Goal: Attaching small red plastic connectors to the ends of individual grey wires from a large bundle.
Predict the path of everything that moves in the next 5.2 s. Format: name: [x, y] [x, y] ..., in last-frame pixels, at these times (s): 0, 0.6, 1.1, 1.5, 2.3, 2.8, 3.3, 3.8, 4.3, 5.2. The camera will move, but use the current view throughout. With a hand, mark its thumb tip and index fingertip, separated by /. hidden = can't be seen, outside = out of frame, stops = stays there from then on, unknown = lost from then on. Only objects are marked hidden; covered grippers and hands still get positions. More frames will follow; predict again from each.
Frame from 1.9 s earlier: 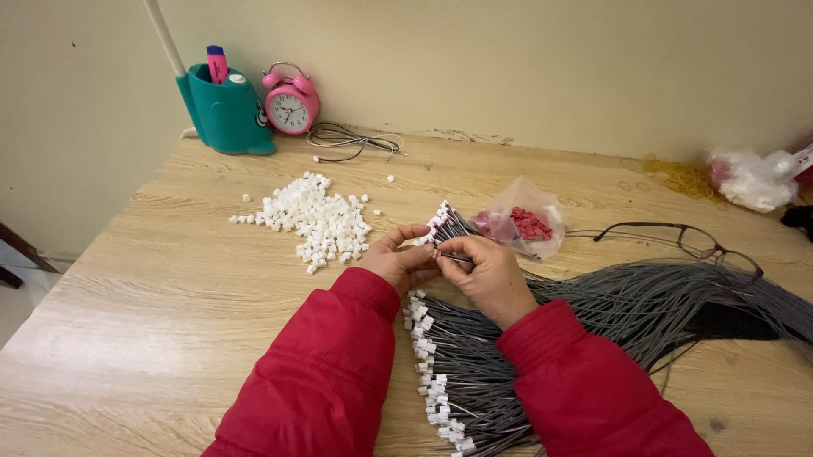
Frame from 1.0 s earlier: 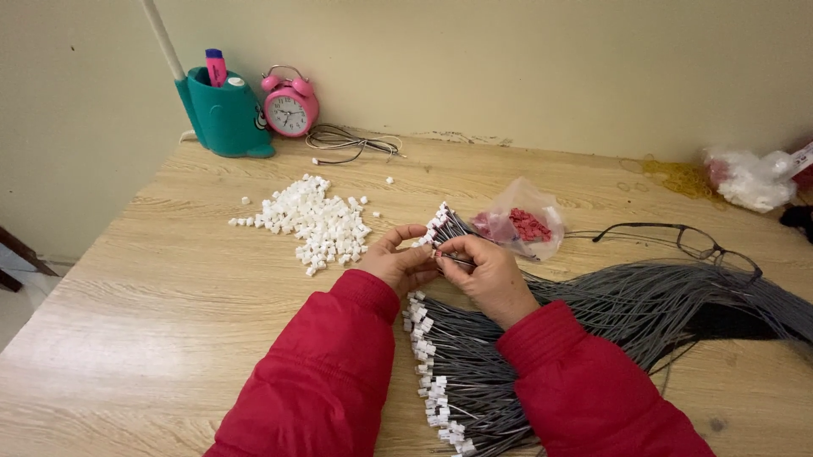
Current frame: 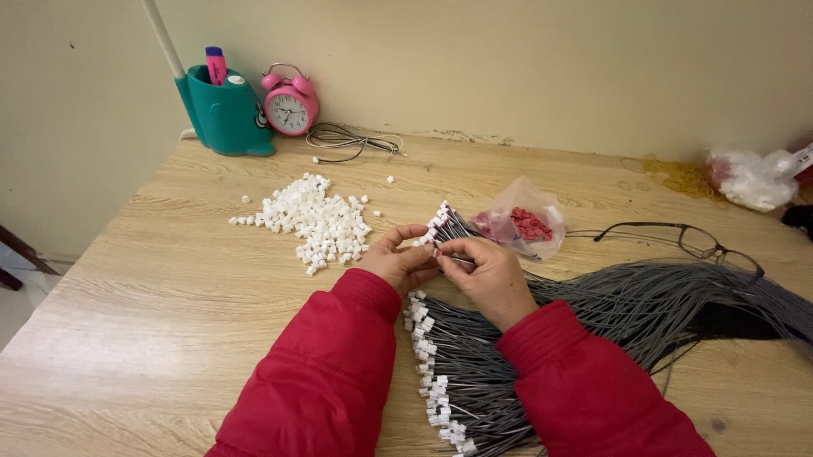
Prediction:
left hand: [435, 248]/[426, 231] [436, 250]/[427, 232] [436, 248]/[428, 231] [435, 249]/[428, 231] [436, 249]/[428, 231] [437, 251]/[430, 233] [432, 243]/[426, 231] [432, 242]/[427, 237] [437, 244]/[440, 241] [439, 249]/[443, 245]
right hand: [440, 260]/[437, 250] [443, 260]/[437, 253] [442, 258]/[437, 249] [442, 257]/[436, 250] [441, 259]/[436, 250] [437, 261]/[436, 250] [445, 249]/[442, 236] [438, 303]/[439, 300] [454, 264]/[448, 271] [523, 241]/[520, 237]

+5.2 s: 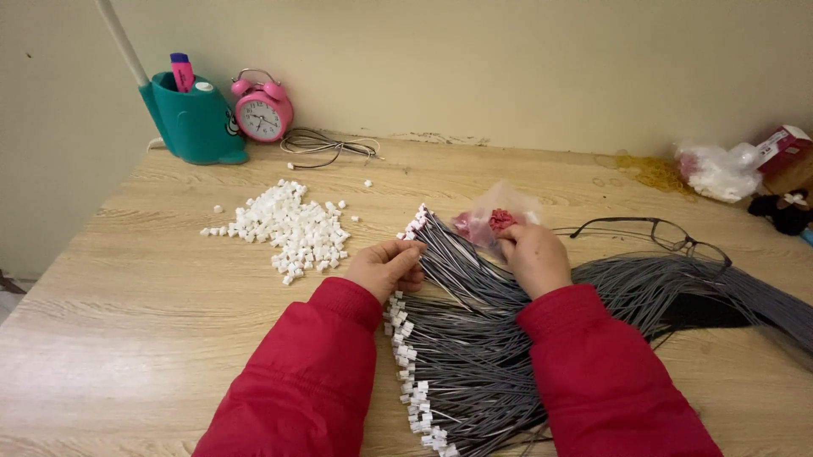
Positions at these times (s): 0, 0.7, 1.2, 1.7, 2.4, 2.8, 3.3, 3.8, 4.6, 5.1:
small red plastic connector: hidden hidden hidden hidden [436, 230] [426, 248] stops
right hand: [501, 241]/[499, 237] [498, 245]/[494, 239] [502, 243]/[495, 243] [511, 237]/[503, 233] [447, 246]/[437, 231] [432, 255]/[429, 242] [431, 249]/[431, 244] [433, 245]/[428, 245] [426, 253]/[419, 242] [427, 257]/[425, 244]

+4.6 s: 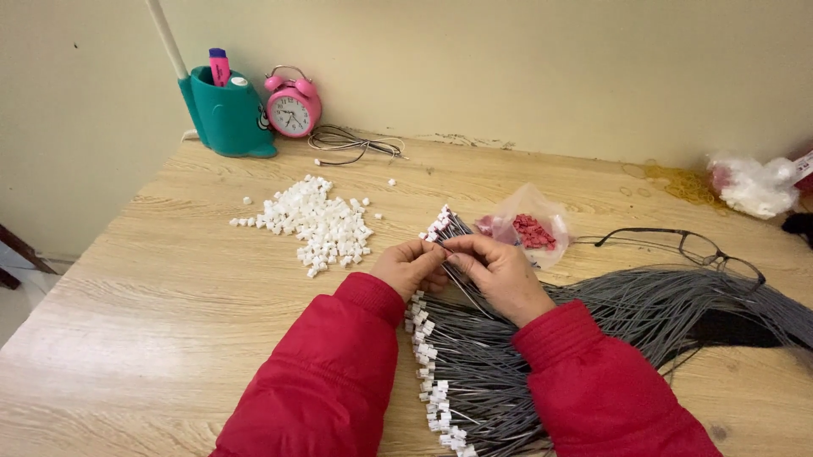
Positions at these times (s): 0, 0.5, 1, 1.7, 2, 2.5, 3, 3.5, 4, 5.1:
grey wire with white plug: [455, 275] [455, 273] [458, 272] [462, 269] [460, 271] [460, 269] [461, 270] [461, 267] [460, 267] [441, 258]
left hand: [443, 252]/[442, 256] [441, 249]/[442, 252] [441, 247]/[440, 250] [440, 252]/[439, 251] [438, 252]/[434, 244] [437, 252]/[432, 242] stops
right hand: [450, 254]/[443, 242] [450, 257]/[450, 244] [445, 267]/[446, 260] [446, 265]/[444, 259] [444, 265]/[444, 259] [442, 264]/[441, 258] [441, 266]/[441, 258] [443, 264]/[439, 257] [439, 264]/[436, 259] [448, 284]/[440, 274]

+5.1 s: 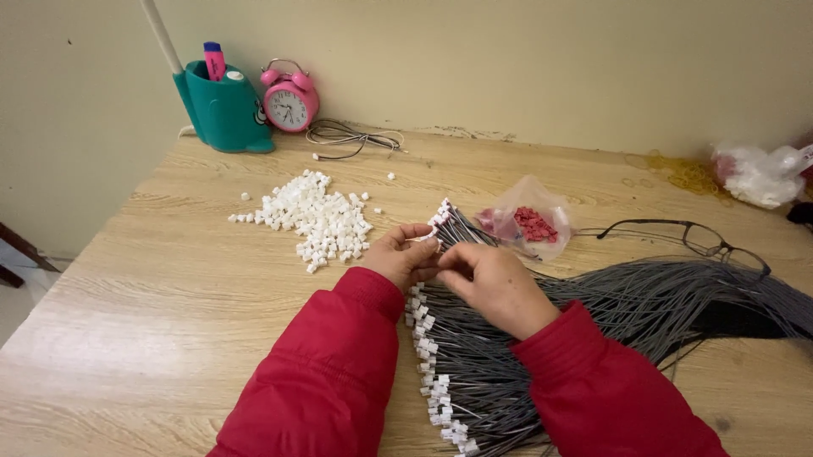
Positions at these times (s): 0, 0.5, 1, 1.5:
right hand: [449, 278]/[441, 268] [440, 290]/[445, 287] [456, 263]/[455, 264] [485, 228]/[482, 224]

